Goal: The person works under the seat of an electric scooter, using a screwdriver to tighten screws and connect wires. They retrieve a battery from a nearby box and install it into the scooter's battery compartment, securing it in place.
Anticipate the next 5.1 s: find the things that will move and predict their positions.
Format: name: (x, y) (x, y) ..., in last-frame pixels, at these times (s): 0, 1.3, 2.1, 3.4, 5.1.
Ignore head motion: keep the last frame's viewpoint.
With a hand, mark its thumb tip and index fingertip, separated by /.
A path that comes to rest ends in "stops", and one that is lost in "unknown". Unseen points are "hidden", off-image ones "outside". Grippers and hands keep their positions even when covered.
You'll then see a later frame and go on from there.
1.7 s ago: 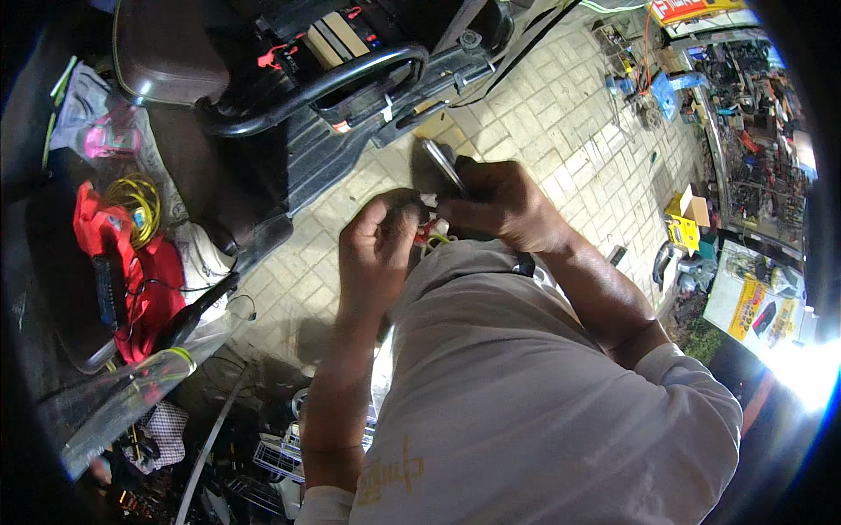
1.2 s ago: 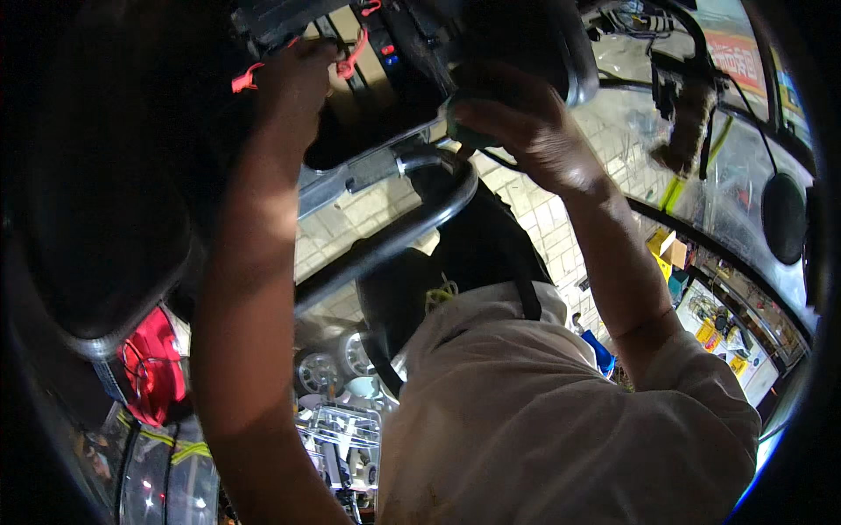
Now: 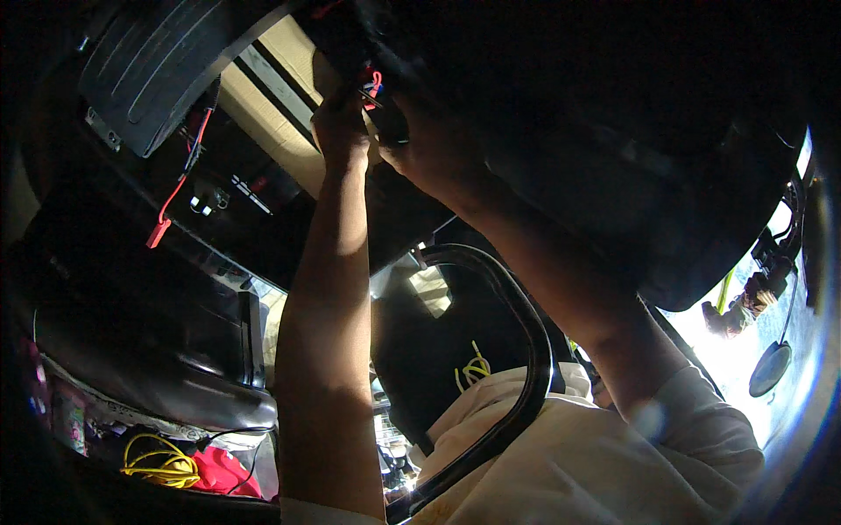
green-handled screwdriver: (386, 118) (378, 82) (386, 83) (385, 99) (373, 87)
short red battery jumper wire: (374, 87) (378, 65) (384, 79) (386, 79) (384, 88)
left hand: (363, 87)/(364, 83) (376, 74)/(362, 73) stops
right hand: (383, 141)/(394, 100) (377, 94)/(381, 60) (377, 85)/(379, 53) (392, 114)/(374, 79) (354, 91)/(352, 60)

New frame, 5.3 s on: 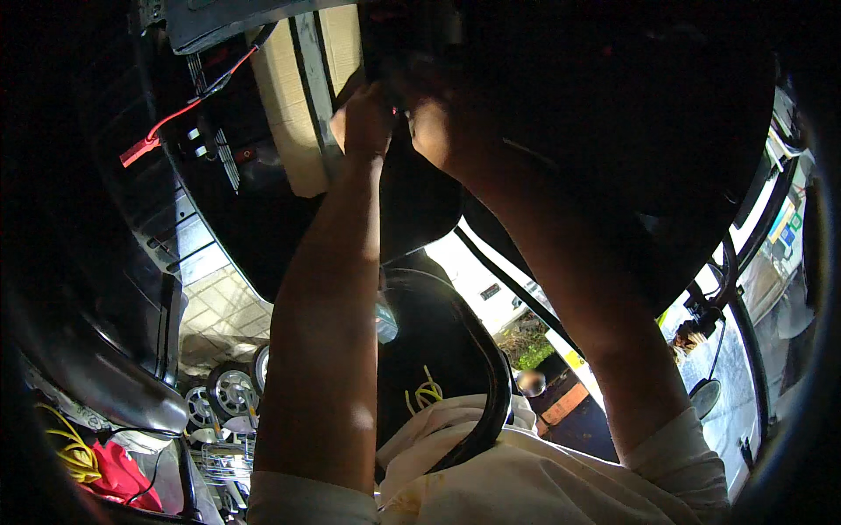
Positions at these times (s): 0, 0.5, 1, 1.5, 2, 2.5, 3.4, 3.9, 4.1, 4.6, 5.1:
right hand: (394, 99)/(407, 71) (396, 106)/(401, 76) (400, 101)/(412, 86) (403, 102)/(410, 77) (406, 108)/(417, 88) (405, 105)/(410, 76) (405, 110)/(415, 79) (402, 107)/(407, 71) (405, 113)/(416, 84) (409, 90)/(415, 78) (408, 92)/(412, 73)

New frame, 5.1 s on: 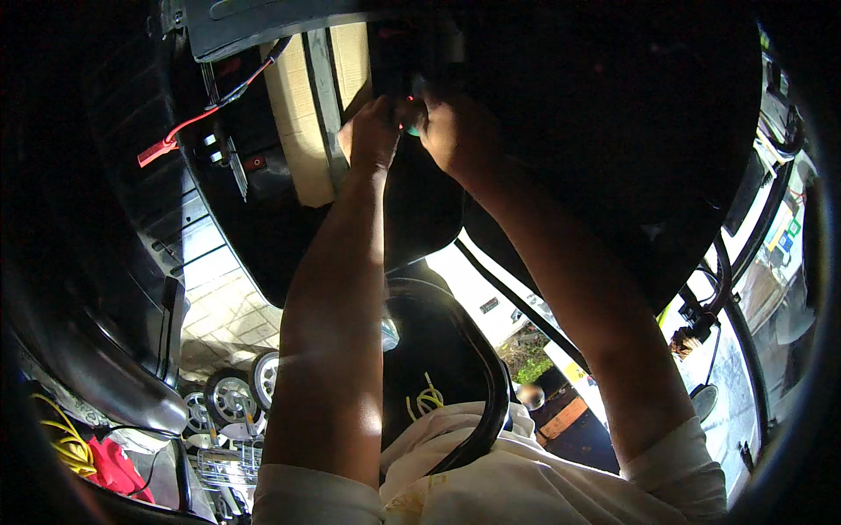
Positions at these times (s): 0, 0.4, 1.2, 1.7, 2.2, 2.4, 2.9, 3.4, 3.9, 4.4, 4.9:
right hand: (413, 108)/(417, 90) (413, 123)/(413, 95) (403, 130)/(416, 103) (407, 124)/(411, 96) (403, 133)/(410, 97) (399, 126)/(407, 88) (394, 122)/(400, 86) (405, 124)/(409, 88) (406, 117)/(412, 96) (405, 118)/(415, 97) (411, 112)/(417, 97)

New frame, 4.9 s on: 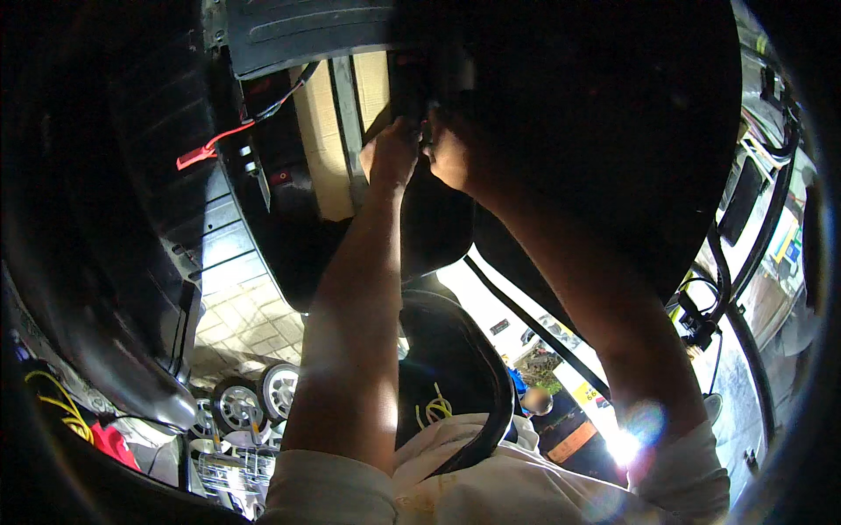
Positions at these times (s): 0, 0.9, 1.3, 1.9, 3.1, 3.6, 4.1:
green-handled screwdriver: (426, 139) (410, 137) (410, 147) (410, 141) (398, 225) (393, 226) (400, 228)
left hand: (419, 131)/(409, 125) (420, 201)/(411, 205) (379, 250)/(369, 250) (365, 249)/(355, 258) (349, 245)/(337, 245) (353, 162)/(356, 162) (372, 164)/(371, 157)
right hand: (426, 135)/(431, 122) (430, 153)/(424, 144) (413, 152)/(419, 147) (410, 149)/(415, 138) (390, 240)/(399, 201) (385, 243)/(395, 198) (387, 250)/(397, 209)

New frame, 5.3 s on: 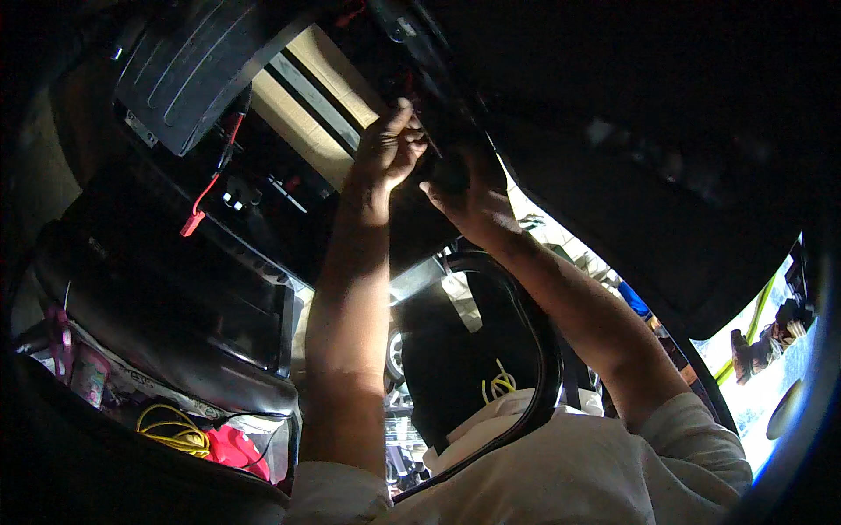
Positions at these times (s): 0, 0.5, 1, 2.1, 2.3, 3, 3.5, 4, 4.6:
green-handled screwdriver: (445, 168) (436, 152) (435, 152) (424, 128) (426, 123) (422, 124) (421, 115) (409, 128) (414, 117)
left hand: (398, 100)/(405, 112) (407, 81)/(414, 76) (404, 80)/(391, 68) (412, 103)/(406, 90) (415, 105)/(403, 89) (412, 102)/(426, 94) (411, 98)/(422, 90) (409, 91)/(427, 81) (407, 97)/(411, 88)
right hand: (427, 187)/(450, 141) (423, 171)/(438, 117) (417, 172)/(431, 126) (408, 132)/(434, 101) (405, 134)/(429, 103) (415, 117)/(426, 106) (416, 121)/(415, 99) (385, 126)/(395, 97) (408, 128)/(400, 88)

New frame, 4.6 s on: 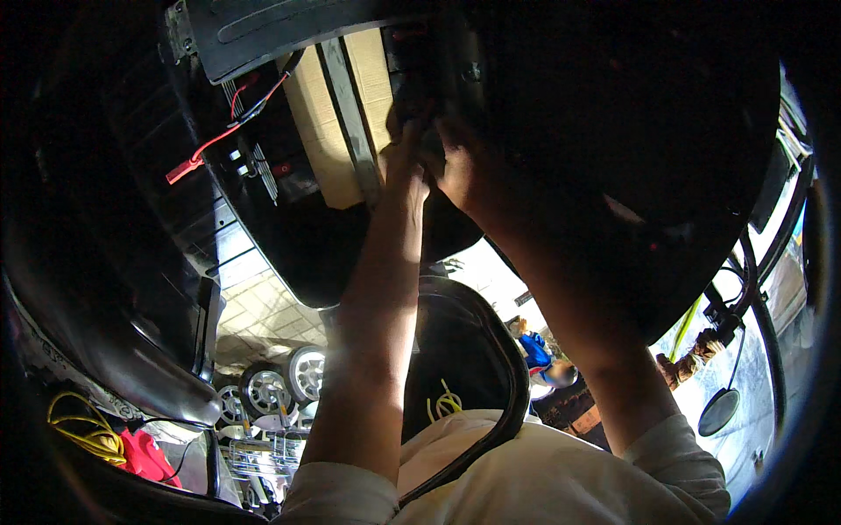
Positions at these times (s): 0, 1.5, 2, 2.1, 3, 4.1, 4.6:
green-handled screwdriver: (431, 144) (434, 138) (436, 133) (432, 132) (430, 130) (410, 220) (407, 218)
left hand: (414, 123)/(418, 116) (424, 135)/(424, 121) (423, 132)/(418, 128) (423, 132)/(419, 127) (416, 132)/(419, 116) (407, 115)/(414, 93) (421, 110)/(408, 94)
right hand: (421, 152)/(430, 115) (422, 141)/(429, 115) (431, 142)/(426, 122) (437, 149)/(435, 128) (428, 133)/(429, 128) (414, 237)/(413, 202) (405, 231)/(409, 197)

